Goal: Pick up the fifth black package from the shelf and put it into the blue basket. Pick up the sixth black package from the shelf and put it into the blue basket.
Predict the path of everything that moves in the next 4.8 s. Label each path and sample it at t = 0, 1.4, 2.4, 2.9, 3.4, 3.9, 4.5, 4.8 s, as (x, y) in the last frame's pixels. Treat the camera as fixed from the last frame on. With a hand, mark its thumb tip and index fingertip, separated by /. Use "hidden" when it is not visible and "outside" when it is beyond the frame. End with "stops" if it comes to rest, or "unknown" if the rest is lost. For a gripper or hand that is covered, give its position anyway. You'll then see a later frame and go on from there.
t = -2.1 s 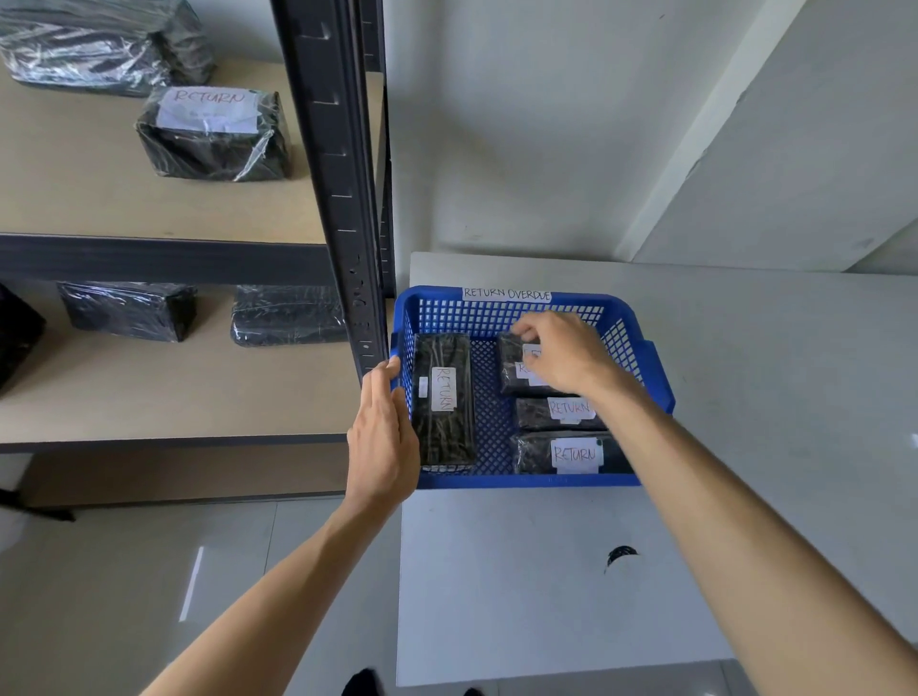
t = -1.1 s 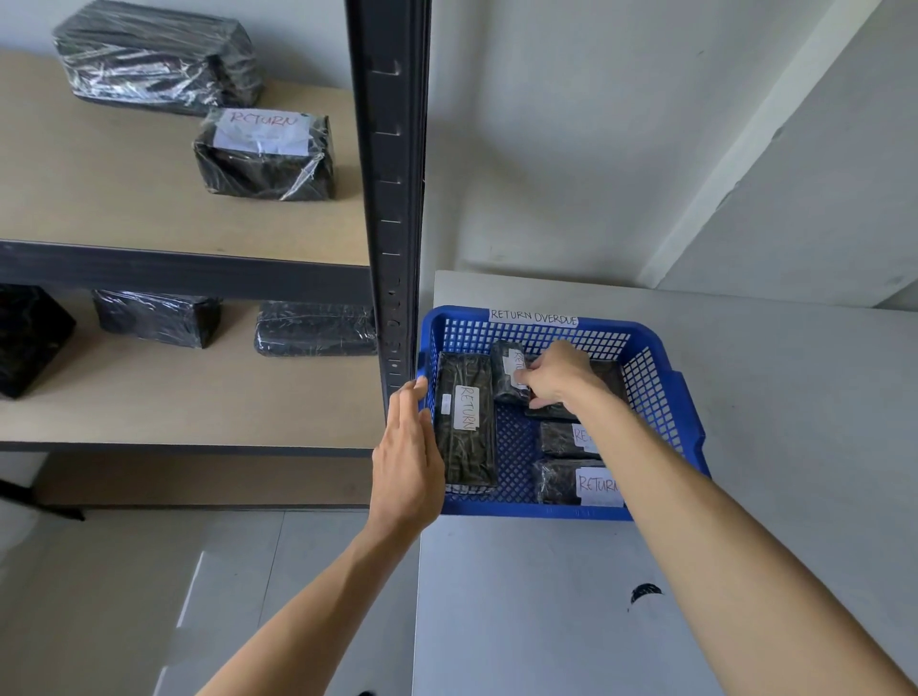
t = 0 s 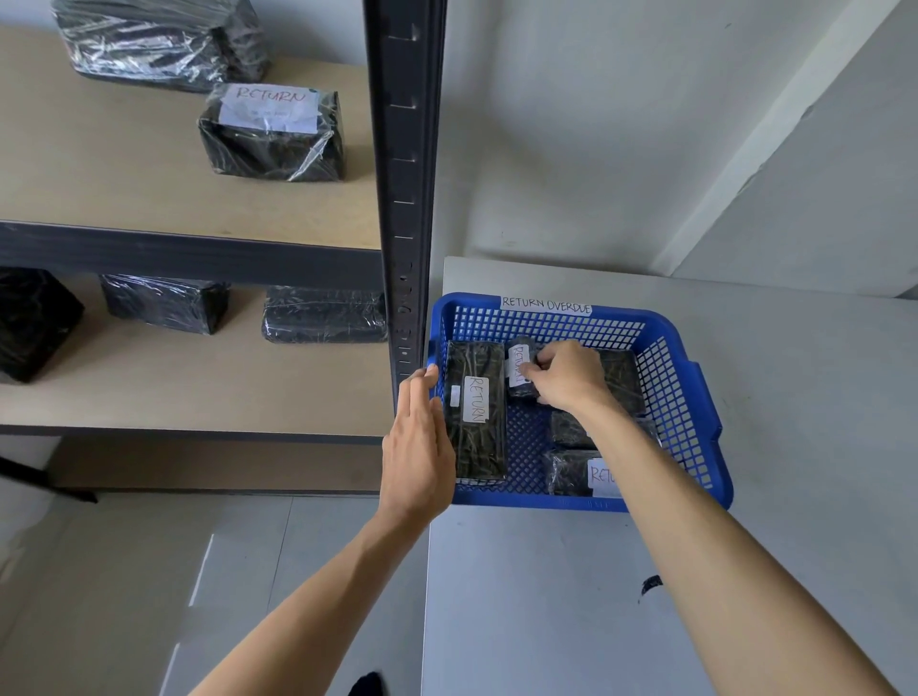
black wrapped package with large RETURN label: (273, 131) (273, 131) (273, 131) (270, 130) (208, 143) (297, 289) (570, 378) (551, 399)
left hand: (433, 396)/(438, 373) (434, 394)/(438, 382) (55, 130)/(53, 89) (100, 141)/(109, 104) (49, 151)/(63, 107) (33, 288)/(49, 202) (387, 367)/(391, 322) (449, 424)/(449, 384)
right hand: (523, 365)/(539, 373) (522, 401)/(546, 350) (189, 168)/(218, 110) (270, 171)/(289, 68) (195, 191)/(244, 117) (269, 362)/(358, 255) (548, 416)/(620, 366) (530, 415)/(594, 397)

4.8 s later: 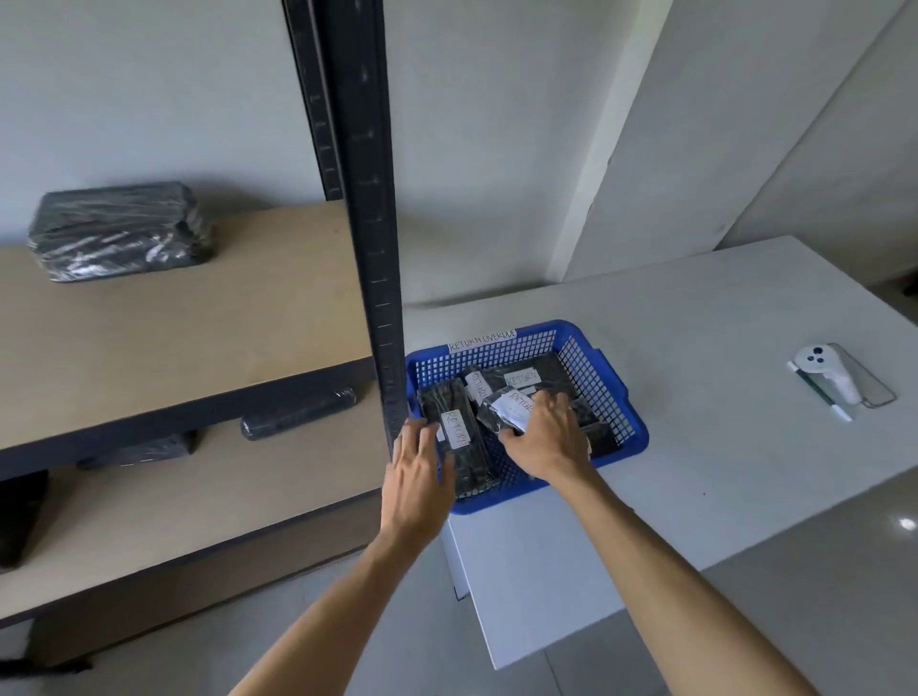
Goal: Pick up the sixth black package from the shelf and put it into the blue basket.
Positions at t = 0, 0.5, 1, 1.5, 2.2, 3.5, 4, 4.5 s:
black wrapped package with large RETURN label: (511, 412) (499, 425) (505, 432) (504, 437) (507, 433) (505, 444) stops
right hand: (501, 429)/(540, 400) (473, 438)/(523, 419) (491, 434)/(512, 425) (497, 442)/(511, 443) (498, 431)/(530, 409) (503, 430)/(513, 408) (511, 420)/(511, 404) (503, 421)/(522, 435)

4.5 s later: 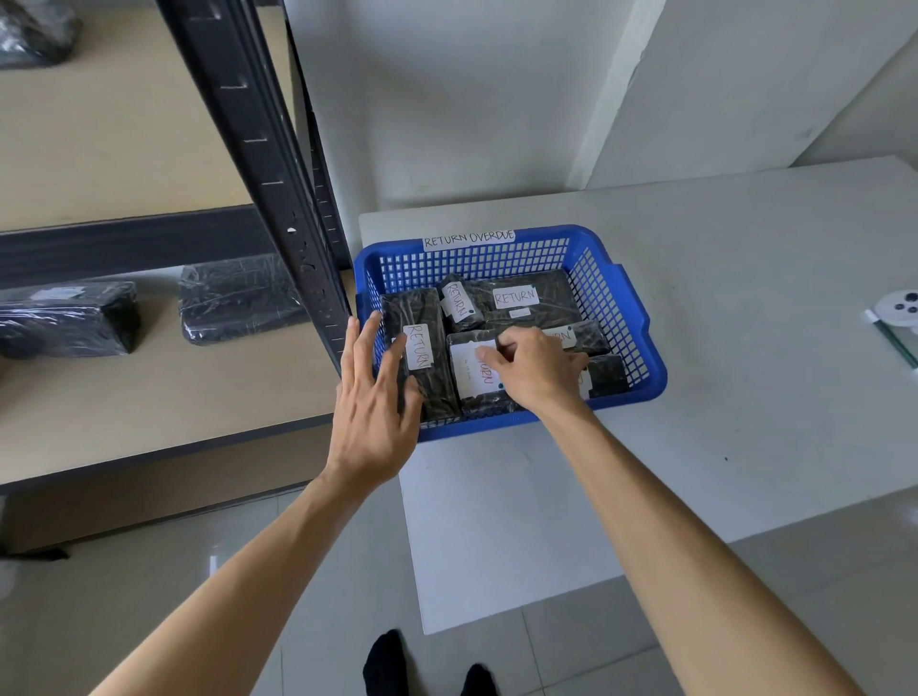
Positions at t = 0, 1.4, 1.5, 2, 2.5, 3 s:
right hand: (477, 342)/(501, 362) (544, 380)/(547, 363) (528, 363)/(534, 342) (516, 358)/(512, 332) (475, 297)/(482, 312) (481, 287)/(493, 306)

